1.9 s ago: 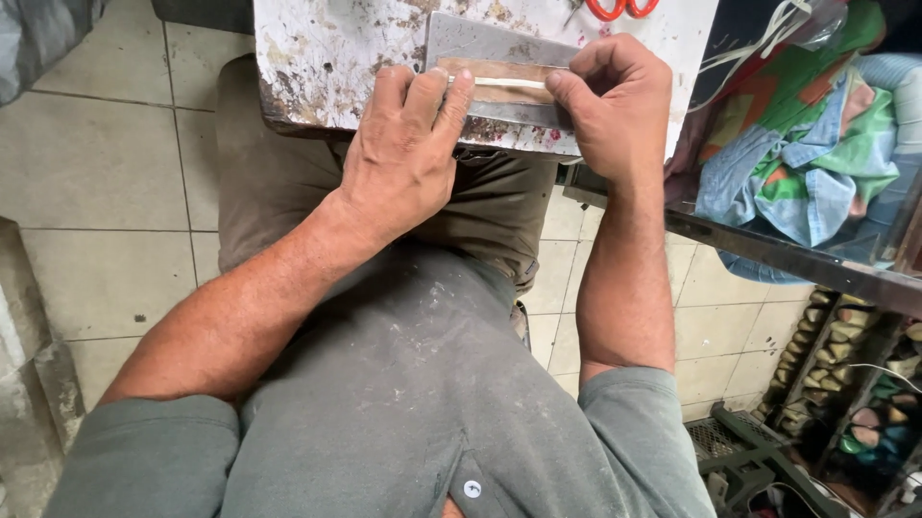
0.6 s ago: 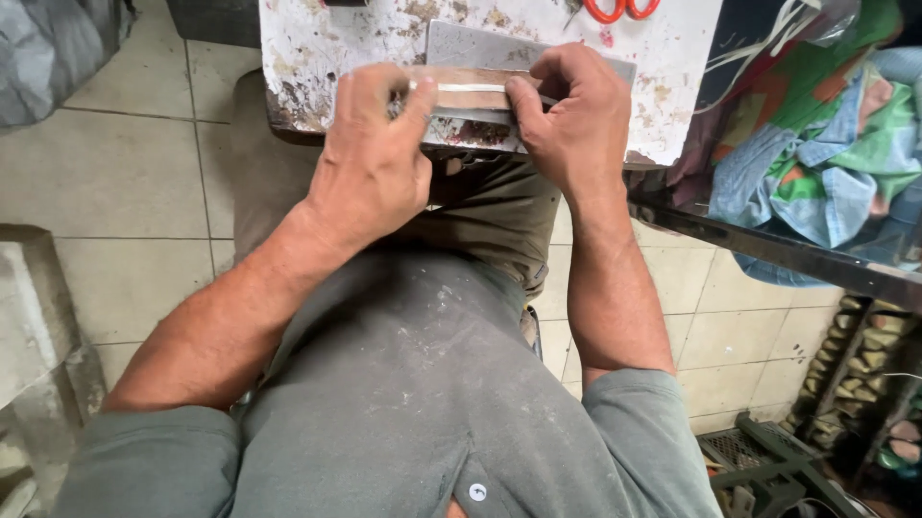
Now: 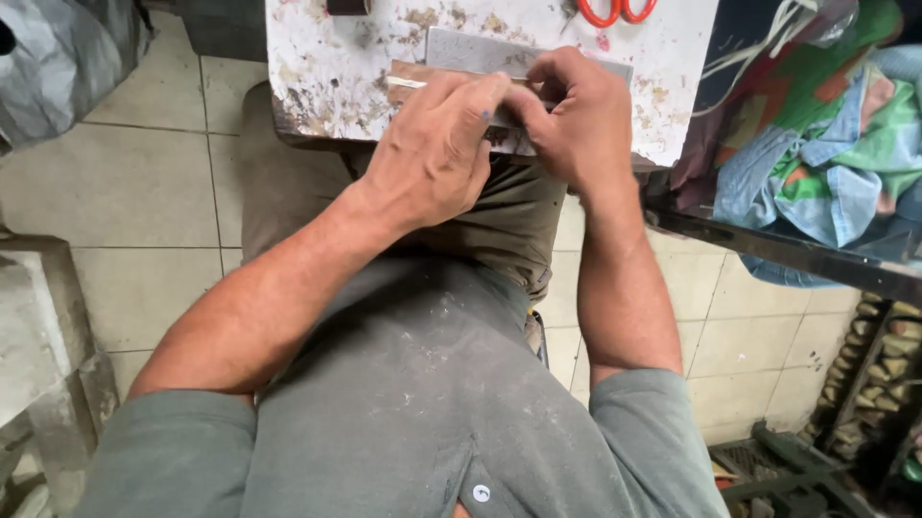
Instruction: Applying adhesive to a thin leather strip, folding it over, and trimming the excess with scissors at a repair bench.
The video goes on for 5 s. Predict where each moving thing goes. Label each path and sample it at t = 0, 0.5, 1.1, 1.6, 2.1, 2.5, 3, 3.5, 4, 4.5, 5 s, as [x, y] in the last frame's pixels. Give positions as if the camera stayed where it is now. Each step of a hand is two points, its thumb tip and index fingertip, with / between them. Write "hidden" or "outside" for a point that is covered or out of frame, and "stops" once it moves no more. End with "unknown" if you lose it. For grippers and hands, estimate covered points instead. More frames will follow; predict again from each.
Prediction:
tan leather strip: [507, 83] [508, 89] [497, 87] [492, 85] [488, 87] [477, 84] [477, 84] [402, 107] [394, 79] [383, 82] [526, 70]
thin white adhesive tape: [511, 85] [540, 105] [538, 101] [547, 101] [580, 104] [584, 104] [586, 104] [539, 83] [528, 85] [520, 88] [530, 66]
orange-handled scissors: [596, 9] [596, 9] [596, 9] [596, 9] [596, 9] [596, 9] [596, 9] [596, 9] [665, 14] [577, 209] [569, 162]
left hand: [471, 130]/[504, 78] [479, 132]/[510, 96] [488, 147]/[509, 98] [521, 146]/[550, 104] [537, 151]/[568, 111] [547, 168]/[577, 105] [539, 165]/[576, 102] [493, 101]/[482, 114] [493, 81]/[484, 97] [492, 92]/[513, 55] [504, 82]/[518, 48]
right hand: [508, 87]/[532, 92] [579, 100]/[591, 102] [576, 96]/[589, 98] [569, 98]/[590, 101] [619, 99]/[633, 101] [614, 101]/[629, 98] [700, 81]/[698, 86] [632, 16]/[634, 30] [656, 6]/outside [545, 246]/[559, 184] [556, 184]/[540, 145]

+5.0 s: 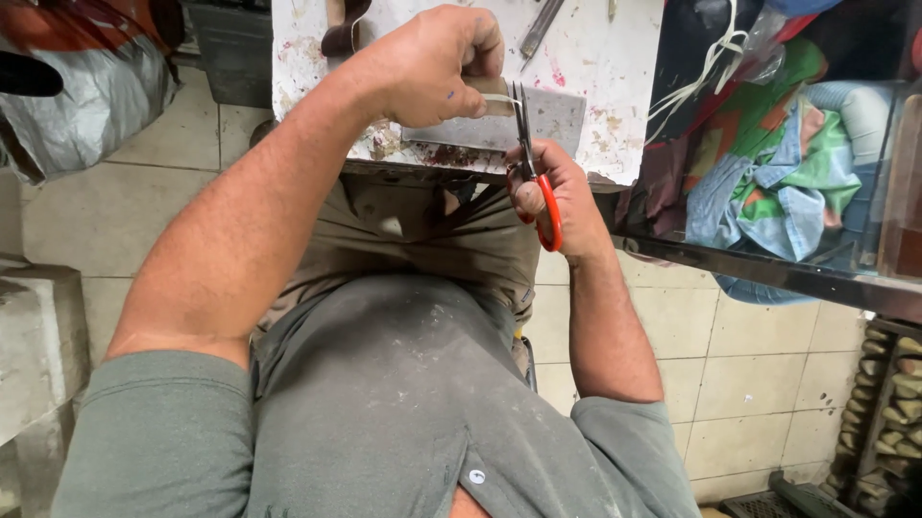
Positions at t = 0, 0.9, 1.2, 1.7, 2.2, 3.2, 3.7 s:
tan leather strip: [493, 96] [495, 89] [405, 98] [404, 97] [427, 21] outside outside
thin white adhesive tape: [501, 98] [507, 85] [533, 98] [533, 115] stops
orange-handled scissors: [533, 173] [537, 155] [541, 151] [552, 147] [558, 4] [574, 39] [574, 39]
left hand: [475, 106]/[485, 78] [490, 85]/[489, 61] [502, 92]/[496, 57] [490, 77]/[494, 50] [420, 51]/outside [268, 126]/[225, 75] [276, 196]/[253, 165]
right hand: [520, 189]/[509, 161] [525, 173]/[513, 148] [529, 168]/[516, 145] [527, 147]/[530, 142] [567, 20]/outside outside outside

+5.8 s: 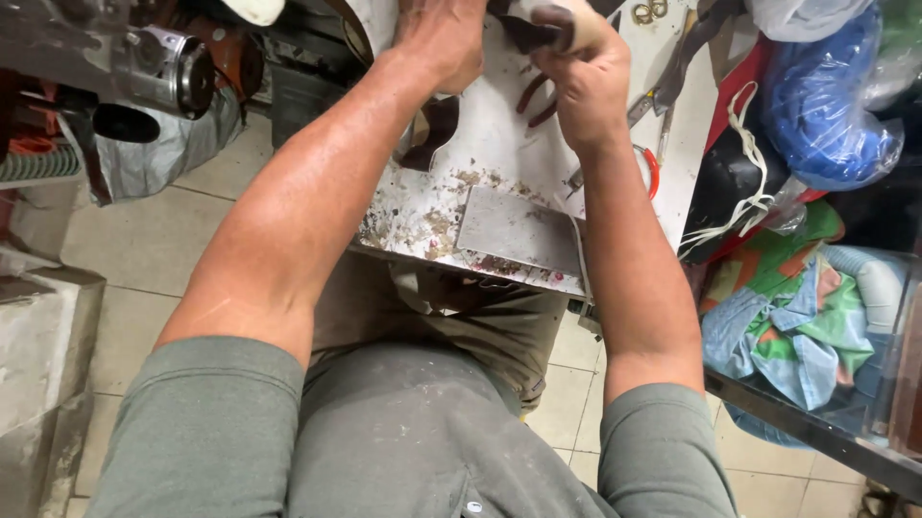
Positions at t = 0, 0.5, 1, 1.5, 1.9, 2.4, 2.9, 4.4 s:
tan leather strip: [555, 20] [570, 302] [529, 276] [541, 251] [538, 242] [540, 247] [548, 248] [563, 268]
thin white adhesive tape: [581, 252] [581, 252] [581, 252] [581, 252] [581, 252] [675, 300] [653, 321] [574, 278]
right hand: [534, 60]/[540, 21] [571, 322]/[551, 314] [559, 313]/[572, 279] [591, 270]/[604, 275] [611, 296]/[657, 266] [686, 318]/[684, 311] [676, 329]/[691, 332] [622, 302]/[639, 305]

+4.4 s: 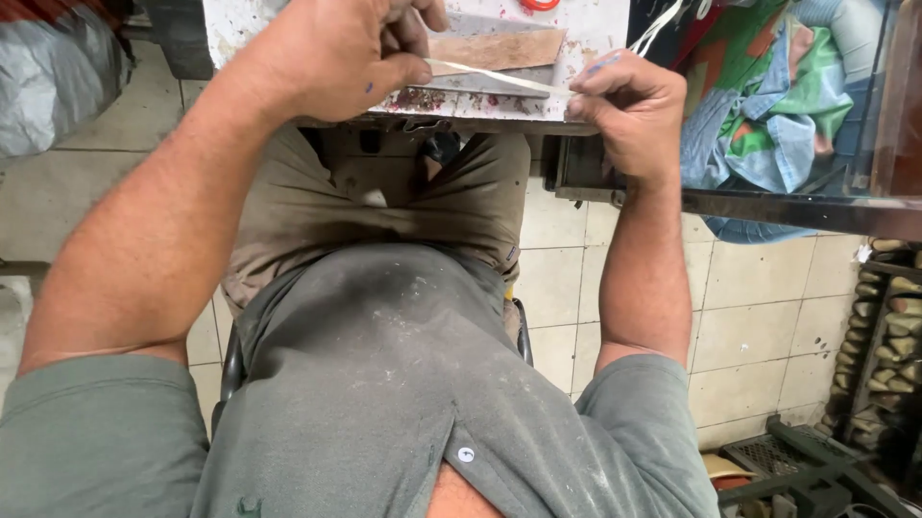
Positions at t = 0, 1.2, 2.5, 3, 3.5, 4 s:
tan leather strip: [475, 50] [475, 50] [452, 58] [460, 50] [470, 50] [463, 46]
thin white adhesive tape: [501, 78] [478, 113] [493, 74] [392, 51] [388, 56] [378, 53]
left hand: [420, 74]/[430, 36] [462, 103]/[467, 79] [396, 69]/[374, 29] [442, 84]/[341, 4] [361, 90]/[343, 19] [370, 114]/[372, 55]
right hand: [564, 98]/[583, 93] [487, 122]/[498, 109] [517, 77]/[534, 72] [425, 53]/[446, 44] [420, 55]/[438, 49] [423, 54]/[441, 50]

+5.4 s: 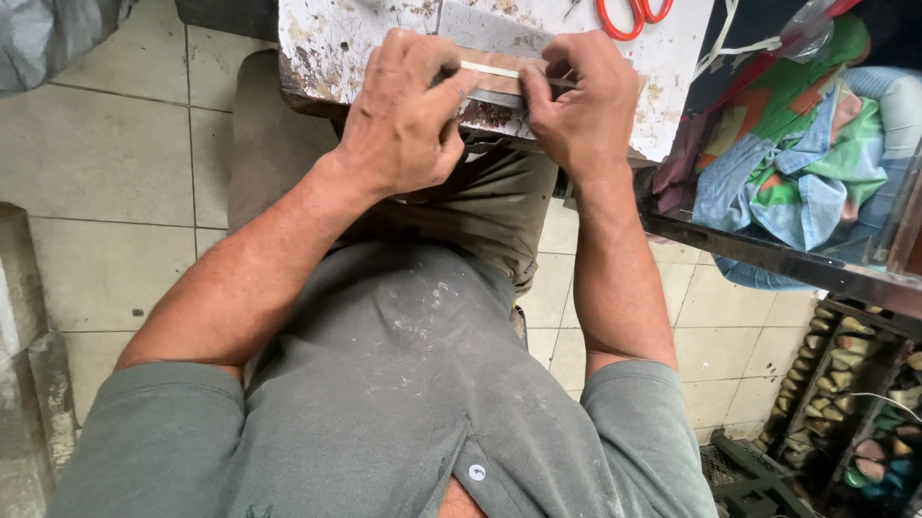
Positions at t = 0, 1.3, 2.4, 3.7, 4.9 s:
tan leather strip: [507, 78] [538, 84] [488, 61] [507, 79] [436, 95]
thin white adhesive tape: [493, 70] [559, 87] [573, 75] [564, 86] outside
orange-handled scissors: [630, 9] [630, 9] [630, 9] [630, 9] outside
left hand: [446, 117]/[469, 72] [507, 132]/[525, 79] [521, 107]/[574, 82] [544, 78]/[556, 60] [495, 13]/outside
right hand: [531, 66]/[548, 65] [596, 89]/[608, 95] [576, 84]/[586, 84] [593, 83]/[622, 94] outside

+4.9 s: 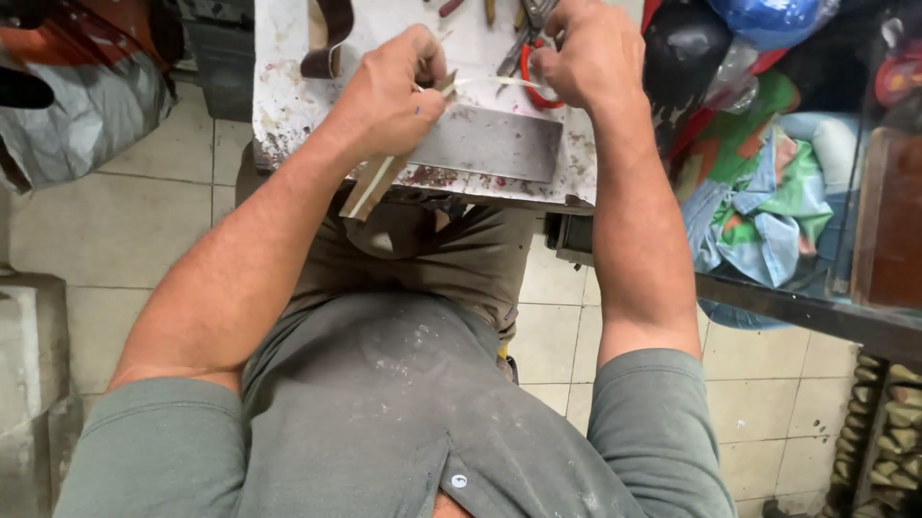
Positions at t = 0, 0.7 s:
left hand: [431, 99]/[436, 84] [426, 96]/[446, 101]

